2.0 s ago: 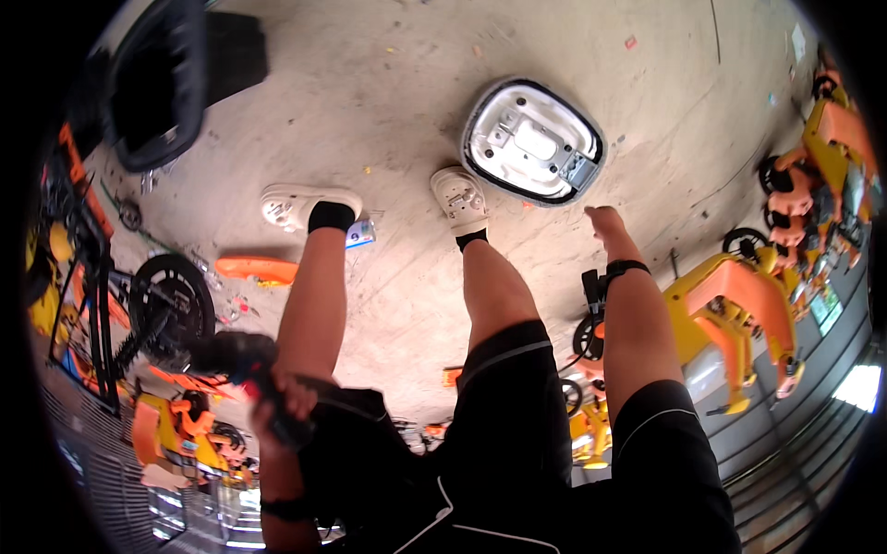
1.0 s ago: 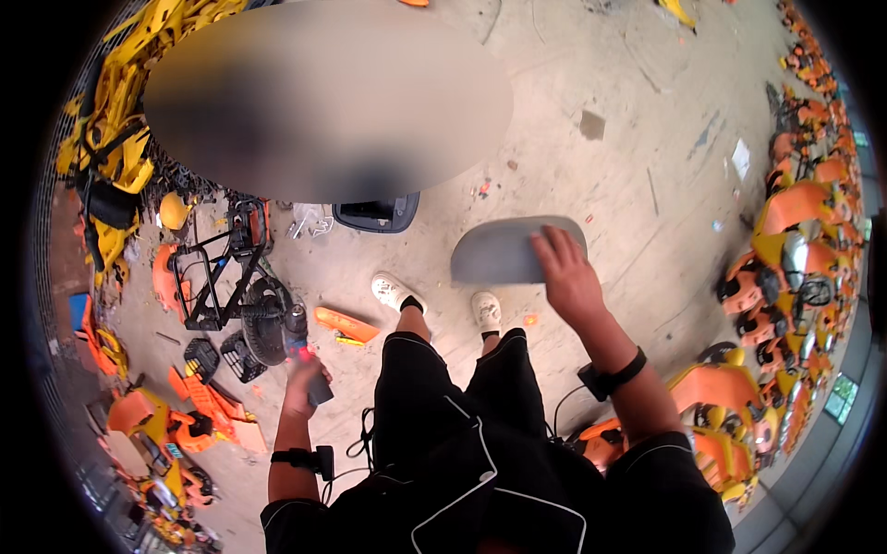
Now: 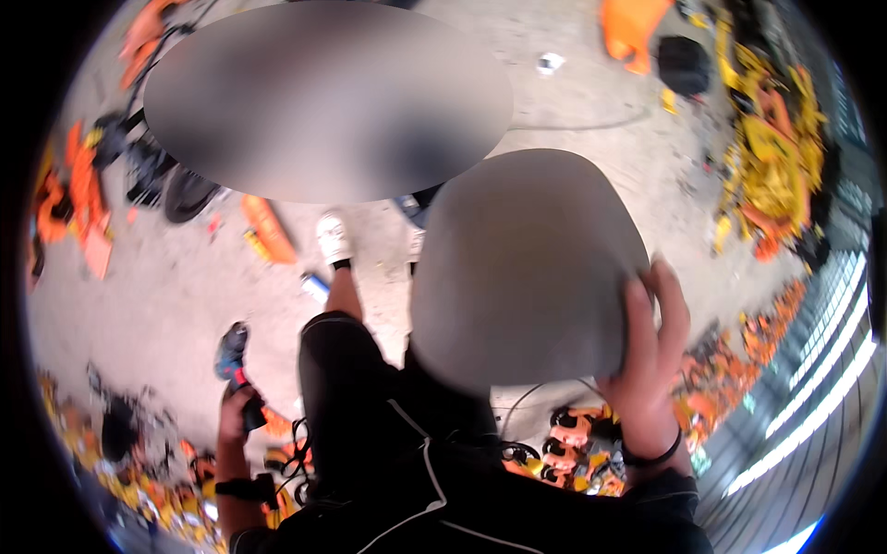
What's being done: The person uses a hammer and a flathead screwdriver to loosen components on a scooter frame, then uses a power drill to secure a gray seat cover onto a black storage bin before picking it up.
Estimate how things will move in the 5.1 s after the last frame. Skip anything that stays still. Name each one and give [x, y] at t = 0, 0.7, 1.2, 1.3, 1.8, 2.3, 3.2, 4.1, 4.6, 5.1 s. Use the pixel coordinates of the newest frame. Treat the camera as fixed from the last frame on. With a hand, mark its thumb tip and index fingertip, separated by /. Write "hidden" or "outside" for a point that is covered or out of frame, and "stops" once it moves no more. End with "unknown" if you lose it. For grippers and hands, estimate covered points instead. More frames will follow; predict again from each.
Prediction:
gray scooter seat: [529, 267] [511, 206] [471, 181] [467, 162] [462, 149] [439, 178] [411, 198] [423, 191] [424, 197] [418, 192]
blue cordless power drill: [237, 367] [321, 415] [306, 414] [300, 419] [299, 384] [281, 187] [345, 137] [363, 103] [374, 118] [357, 107]
left hand: [249, 388]/[250, 386] [334, 428]/[336, 427] [320, 427]/[322, 425] [314, 433]/[316, 431] [315, 397]/[315, 396] [298, 204]/[301, 205] [359, 153]/[354, 151] [359, 124]/[358, 127] [370, 140]/[363, 136] [355, 130]/[346, 128]
right hand: [612, 319]/[632, 274] [526, 193]/[492, 146] [412, 141]/[418, 126] [401, 134]/[407, 118] [382, 124]/[388, 115] [348, 182]/[350, 170] [443, 225]/[477, 221] [478, 210]/[493, 217] [482, 208]/[483, 218] [485, 192]/[483, 205]

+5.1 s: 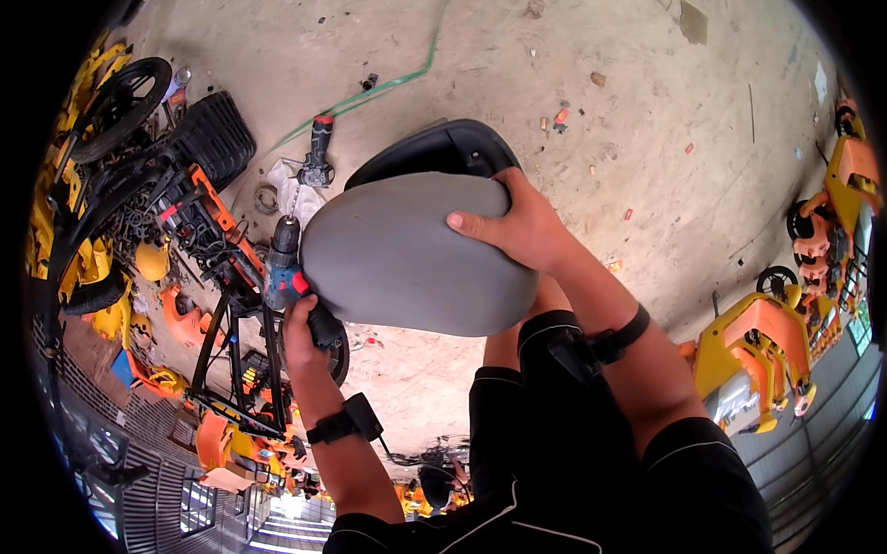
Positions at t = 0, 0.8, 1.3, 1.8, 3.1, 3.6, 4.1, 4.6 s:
gray scooter seat: [419, 253] [429, 197] [398, 208] [416, 198] [426, 192] [398, 228] stops
blue cordless power drill: [287, 274] [324, 248] [282, 228] [305, 213] [310, 193] [343, 304] [574, 505] [557, 478]
left hand: [308, 295]/[309, 287] [347, 258]/[348, 257] [308, 238]/[301, 234] [344, 214]/[329, 222] [353, 198]/[334, 207] [373, 314]/[358, 304] [568, 499]/[575, 497] [563, 476]/[561, 473]
right hand: [450, 223]/[493, 185] [439, 111]/[472, 103] [442, 119]/[469, 124] [461, 93]/[484, 70] [444, 150]/[460, 111] [508, 212]/[485, 163] [476, 277]/[463, 247] outside

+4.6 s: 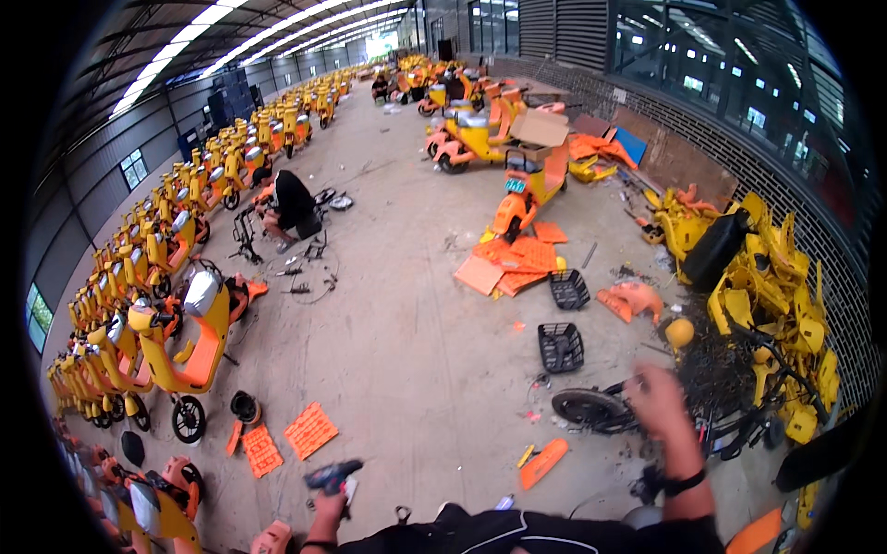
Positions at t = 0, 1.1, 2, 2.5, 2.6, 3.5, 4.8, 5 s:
blue cordless power drill: [333, 479] [331, 230] [389, 144] [377, 136] [380, 131] [393, 111] [378, 110] [378, 111]
left hand: [344, 494]/[340, 489] [346, 241]/[343, 243] [390, 147]/[392, 149] [380, 141]/[381, 144] [380, 137]/[382, 140] [395, 114]/[394, 117] [381, 107]/[380, 107] [384, 108]/[383, 109]
right hand: [634, 386]/[639, 368] [470, 78]/[470, 63] [404, 132]/[405, 124] [381, 128]/[381, 128] [383, 123]/[382, 124] [391, 105]/[391, 105] [385, 101]/[383, 96] [386, 106]/[385, 106]

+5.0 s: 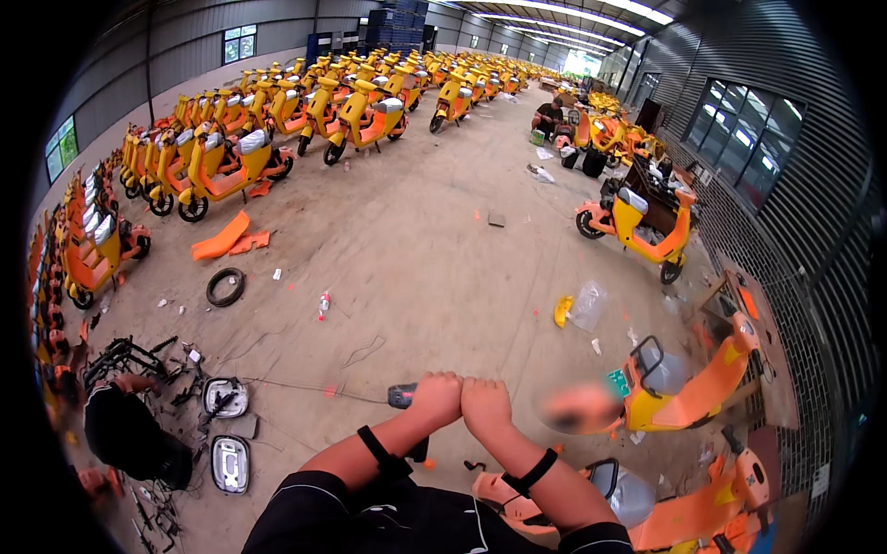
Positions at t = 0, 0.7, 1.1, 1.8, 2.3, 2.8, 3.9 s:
blue cordless power drill: [414, 404] [447, 289] [463, 235] [504, 228] [446, 220] [429, 218] [490, 191]
left hand: [456, 399]/[451, 394] [475, 309]/[474, 307] [488, 238]/[486, 237] [516, 220]/[514, 222] [466, 214]/[466, 215] [449, 214]/[450, 216] [492, 190]/[490, 191]
right hand: [471, 402]/[471, 388] [479, 318]/[484, 319] [497, 237]/[497, 237] [523, 214]/[524, 214] [475, 208]/[476, 210] [456, 206]/[458, 209] [515, 185]/[516, 182]

